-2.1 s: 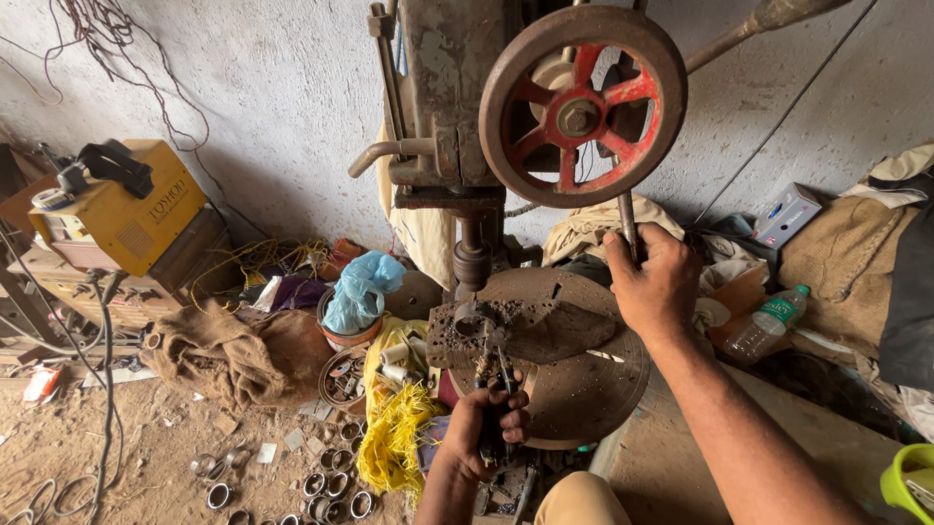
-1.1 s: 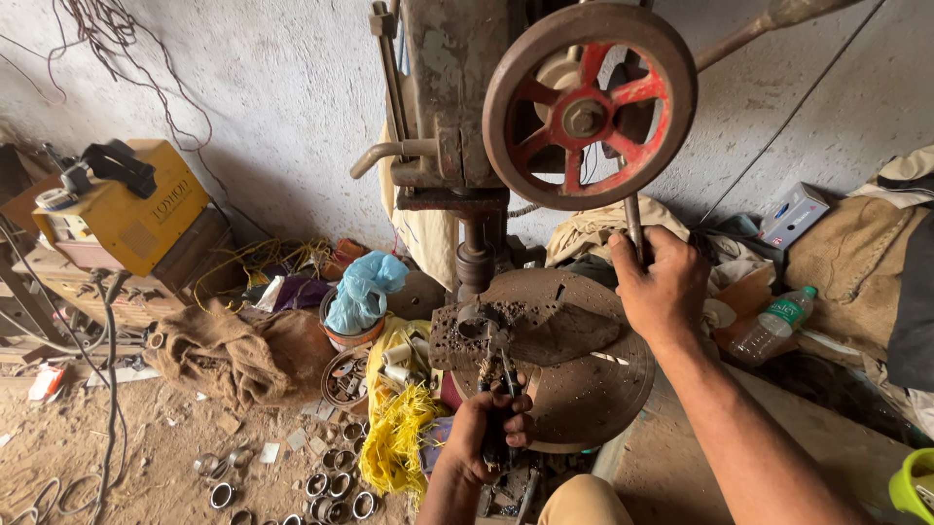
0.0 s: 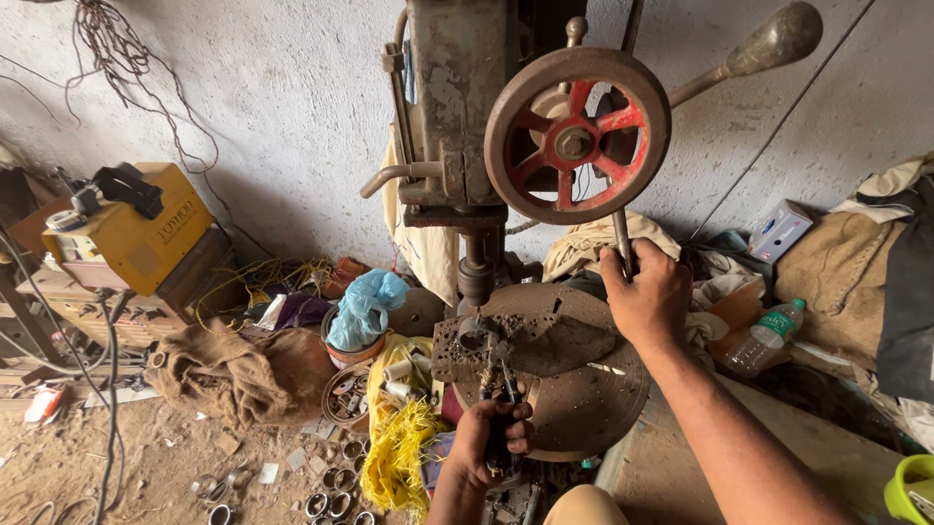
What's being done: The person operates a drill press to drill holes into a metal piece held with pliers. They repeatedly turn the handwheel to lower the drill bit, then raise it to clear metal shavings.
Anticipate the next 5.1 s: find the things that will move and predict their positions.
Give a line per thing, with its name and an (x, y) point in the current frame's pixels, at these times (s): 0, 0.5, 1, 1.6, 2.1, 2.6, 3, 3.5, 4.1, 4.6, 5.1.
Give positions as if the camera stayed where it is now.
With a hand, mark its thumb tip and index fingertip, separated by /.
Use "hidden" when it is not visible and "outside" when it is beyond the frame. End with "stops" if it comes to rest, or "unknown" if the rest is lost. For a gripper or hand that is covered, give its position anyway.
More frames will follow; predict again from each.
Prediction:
right hand: (604, 251)/(618, 268) (603, 251)/(623, 268) (601, 254)/(616, 268) (593, 256)/(615, 281) (594, 257)/(610, 267) (593, 262)/(603, 267) (590, 262)/(605, 281) (589, 260)/(609, 286) (590, 263)/(600, 272) (597, 271)/(611, 276) (592, 263)/(610, 287)

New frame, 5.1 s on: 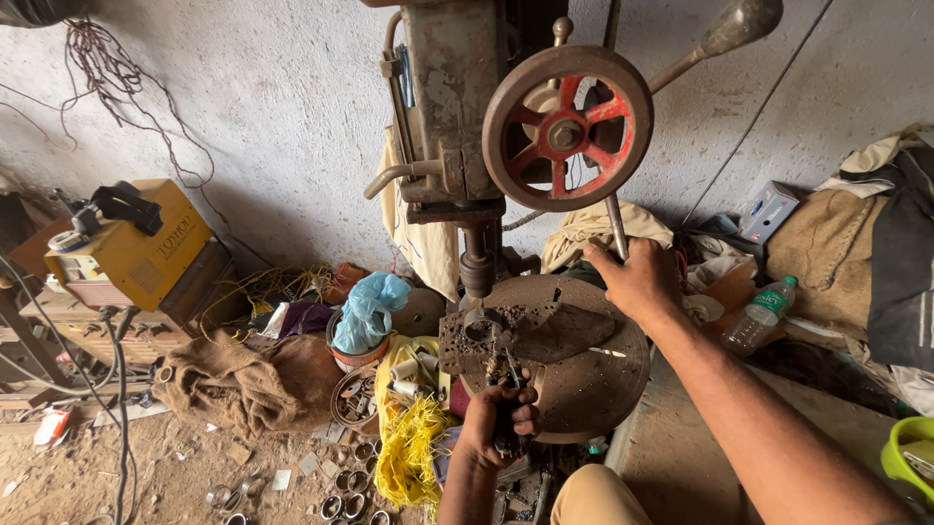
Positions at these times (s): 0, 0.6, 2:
drill press feed lever: (616, 220) (616, 222) (596, 216)
right hand: (588, 250)/(606, 272) (585, 252)/(600, 262) (649, 202)/(675, 153)

